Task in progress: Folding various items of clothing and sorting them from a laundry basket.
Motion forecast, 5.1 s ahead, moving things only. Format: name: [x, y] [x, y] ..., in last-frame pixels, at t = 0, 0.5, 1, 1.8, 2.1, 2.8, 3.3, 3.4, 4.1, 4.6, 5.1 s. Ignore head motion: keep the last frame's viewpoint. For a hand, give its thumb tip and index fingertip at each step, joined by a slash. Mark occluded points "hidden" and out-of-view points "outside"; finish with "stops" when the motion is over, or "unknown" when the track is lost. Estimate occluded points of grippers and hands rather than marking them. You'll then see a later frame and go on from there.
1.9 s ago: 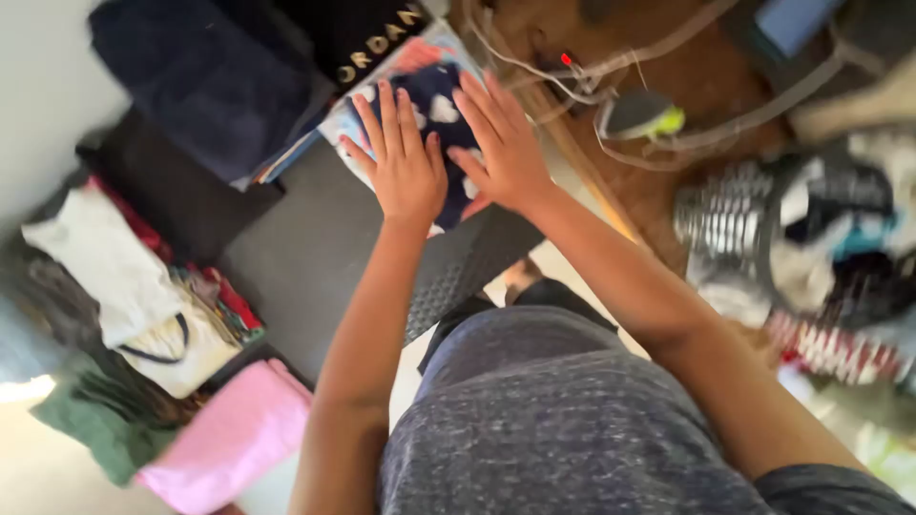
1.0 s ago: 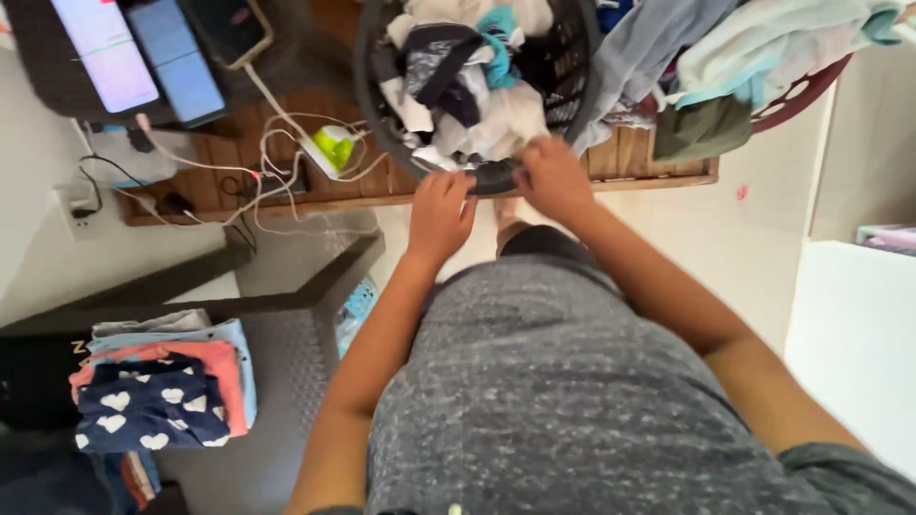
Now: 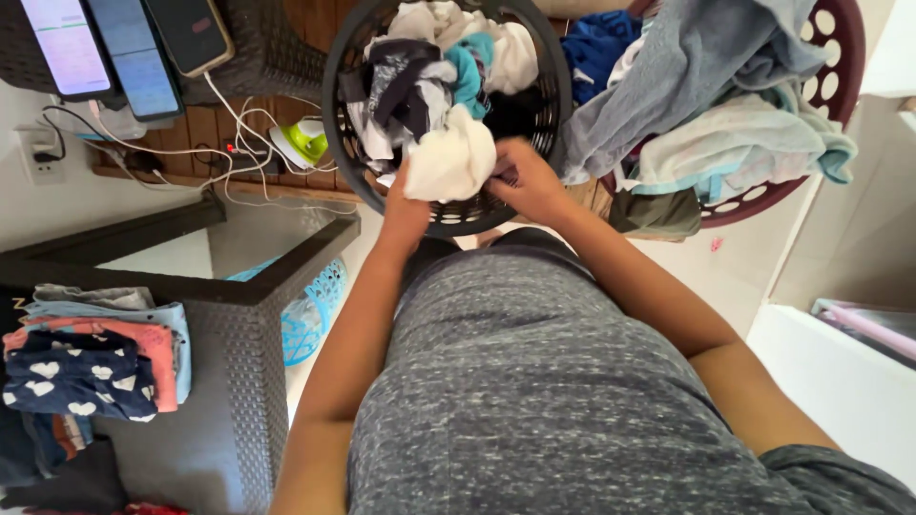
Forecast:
dark gray drawstring shorts with white pockets: [398, 89] [398, 89] [398, 89] [409, 123] [413, 125] [440, 94] [422, 87] [409, 76] [362, 260] [248, 469] [173, 475]
cream white garment: [451, 154] [438, 135] [477, 148] [467, 170] [446, 181] [476, 175] [467, 193] [457, 209] [470, 111] stops
left hand: [434, 184]/[434, 151] [414, 184]/[399, 154] [443, 207]/[442, 177] [432, 205]/[429, 199] [376, 169]/[327, 131] [386, 156]/[341, 111] [392, 143]/[381, 121] [376, 138]/[362, 117] [279, 311]/[289, 286] outside/[203, 494] outside
right hand: [488, 188]/[486, 172] [453, 183]/[448, 141] [519, 169]/[501, 128] [474, 130]/[478, 110] [465, 128]/[449, 133] [469, 185]/[467, 176] [475, 183]/[477, 164] [475, 185]/[475, 169] [412, 246]/[404, 236] [308, 468]/[271, 444] [201, 474]/[186, 471]

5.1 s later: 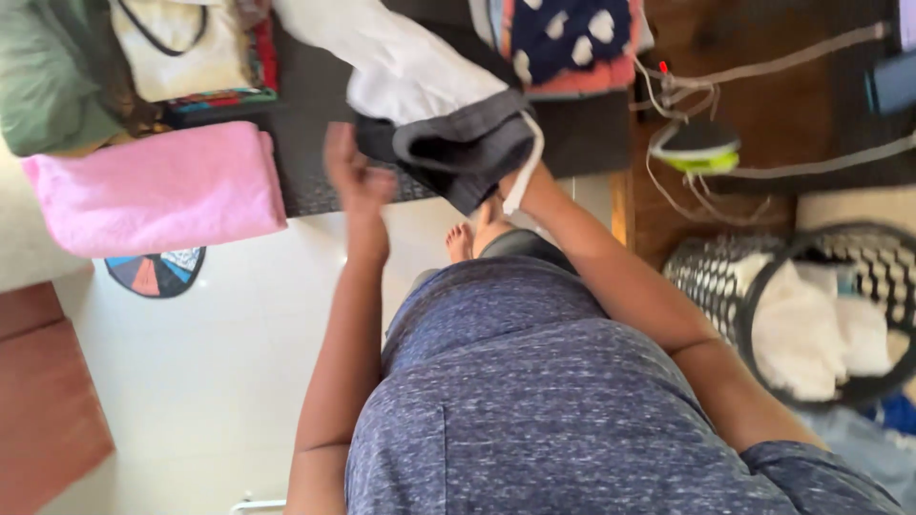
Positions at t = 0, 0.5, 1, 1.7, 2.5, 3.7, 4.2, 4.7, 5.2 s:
dark gray drawstring shorts with white pockets: [437, 114] [411, 90] [384, 77] [360, 102] [377, 56] [369, 86] [390, 120] [374, 63] [361, 68]
left hand: [387, 171]/[340, 126] [340, 113]/[350, 101] [310, 78]/[313, 78] [284, 24]/[285, 58] [331, 104]/[357, 99] [324, 107]/[392, 96] [285, 113]/[367, 89] [257, 80]/[271, 65] [274, 97]/[298, 91]
right hand: [480, 166]/[473, 143] [454, 167]/[468, 156] [477, 46]/[489, 18] [379, 130]/[368, 121] [423, 51]/[382, 78] [411, 108]/[399, 97] [445, 103]/[438, 97] outside [461, 75]/[473, 53]

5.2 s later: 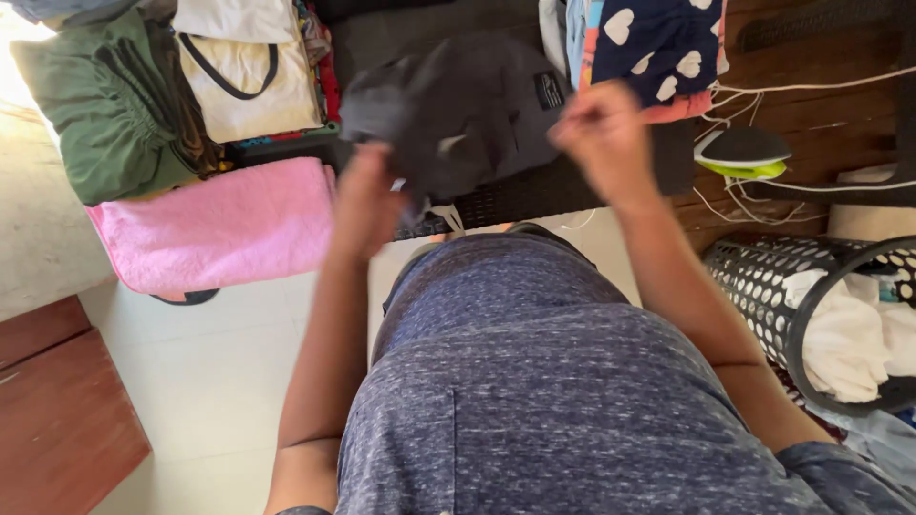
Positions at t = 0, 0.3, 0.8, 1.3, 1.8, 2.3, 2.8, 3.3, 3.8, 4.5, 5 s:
dark gray drawstring shorts with white pockets: [455, 122] [470, 131] [496, 128] [489, 119] [494, 131] [490, 107] [496, 116] [489, 136] [470, 138] [475, 142] [485, 133]
left hand: [370, 156]/[389, 146] [435, 186]/[441, 162] [397, 139]/[371, 126] [352, 164]/[363, 144] [360, 154]/[373, 143] [365, 129]/[322, 118] [432, 120]/[446, 96] [468, 165]/[465, 137] [409, 136]/[377, 54] [419, 155]/[412, 123] [428, 187]/[415, 158]
right hand: [561, 130]/[576, 111] [498, 174]/[492, 139] [608, 149]/[582, 150] [605, 136]/[604, 84] [612, 97]/[641, 92] [629, 96]/[657, 71] [537, 90]/[559, 68] [535, 110]/[519, 67] [504, 136]/[514, 59] [535, 121]/[506, 139] [557, 110]/[549, 124]

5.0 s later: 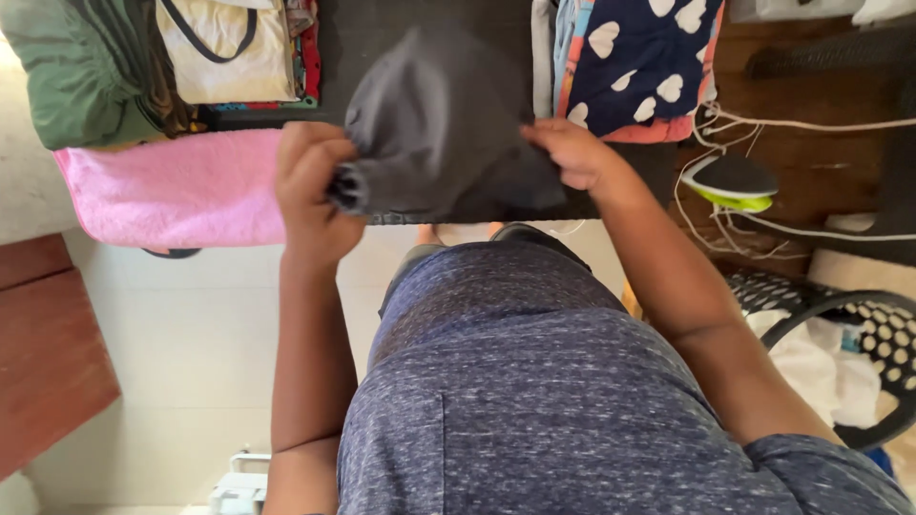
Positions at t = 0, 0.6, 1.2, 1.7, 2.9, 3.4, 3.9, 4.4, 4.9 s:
dark gray drawstring shorts with white pockets: [444, 132] [424, 133] [391, 142] [383, 143] [396, 145] [387, 136] [400, 146] [405, 135] [404, 149]
left hand: [355, 182]/[341, 152] [310, 179]/[292, 163] [284, 203]/[284, 187] [312, 182]/[309, 155] [266, 164]/[248, 163] [276, 163]/[255, 160] [287, 176]/[272, 172] [274, 162]/[262, 163] [284, 174]/[272, 159]
right hand: [533, 115]/[525, 129] [534, 77]/[521, 64] [488, 194]/[496, 185] [431, 177]/[426, 158] [539, 133]/[548, 144] [456, 153]/[462, 100] [513, 192]/[523, 147] [526, 87]/[549, 28] [468, 92]/[467, 73]

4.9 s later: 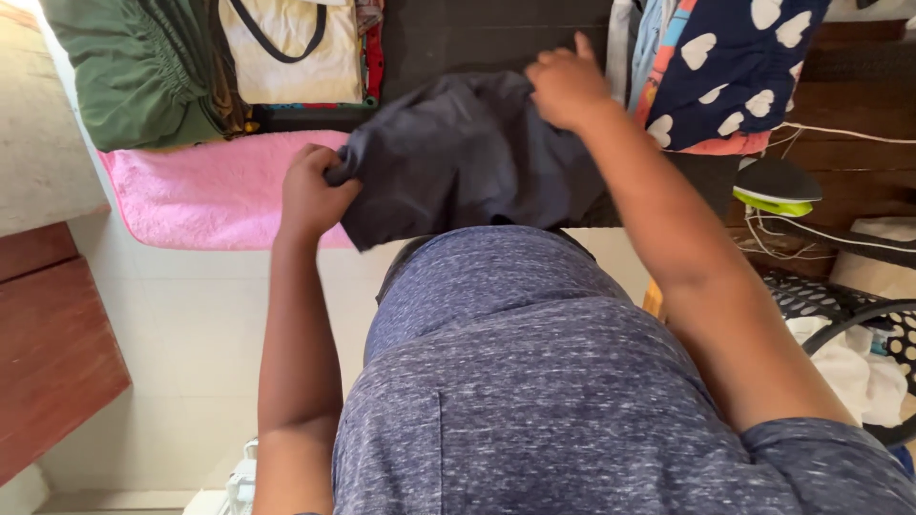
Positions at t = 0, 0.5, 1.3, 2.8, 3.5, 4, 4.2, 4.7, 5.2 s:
dark gray drawstring shorts with white pockets: [469, 157] [487, 95] [479, 151] [500, 163] [516, 160] [501, 162] [516, 177] [522, 193] [488, 202]
left hand: [346, 182]/[335, 167] [302, 148]/[290, 128] [446, 213]/[437, 159] [502, 146]/[515, 132] [481, 158]/[487, 138] [503, 191]/[490, 168] [507, 206]/[489, 190] [498, 227]/[479, 217] [520, 250]/[501, 239]
right hand: [536, 99]/[536, 80] [660, 108]/[693, 95] [595, 180]/[610, 183] [588, 146]/[591, 163] [614, 140]/[638, 113] [545, 177]/[542, 166] [580, 191]/[603, 182] [576, 168]/[592, 148] [559, 223]/[530, 199]

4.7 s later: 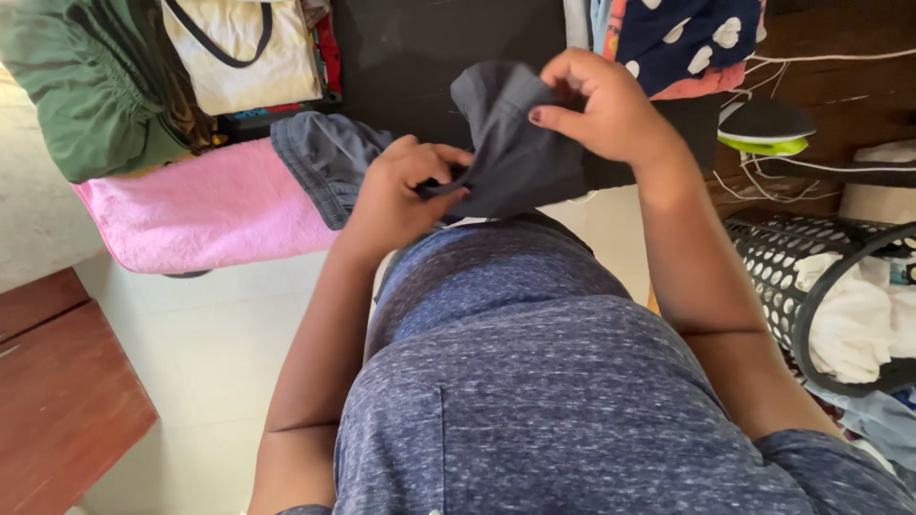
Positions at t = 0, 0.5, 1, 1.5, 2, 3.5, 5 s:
dark gray drawstring shorts with white pockets: [479, 157] [443, 171] [500, 176] [473, 98] [423, 115] [587, 191] [486, 139]
left hand: [460, 196]/[437, 187] [484, 216]/[461, 205] [396, 186]/[382, 172] [292, 137]/[299, 123] [325, 174]/[300, 158] [340, 142]/[343, 71] [457, 161]/[449, 106]
right hand: [533, 124]/[547, 101] [523, 183]/[487, 162] [564, 153]/[555, 121] [639, 73]/[640, 63] [483, 161]/[486, 153] outside/[853, 228] [524, 208]/[556, 166]

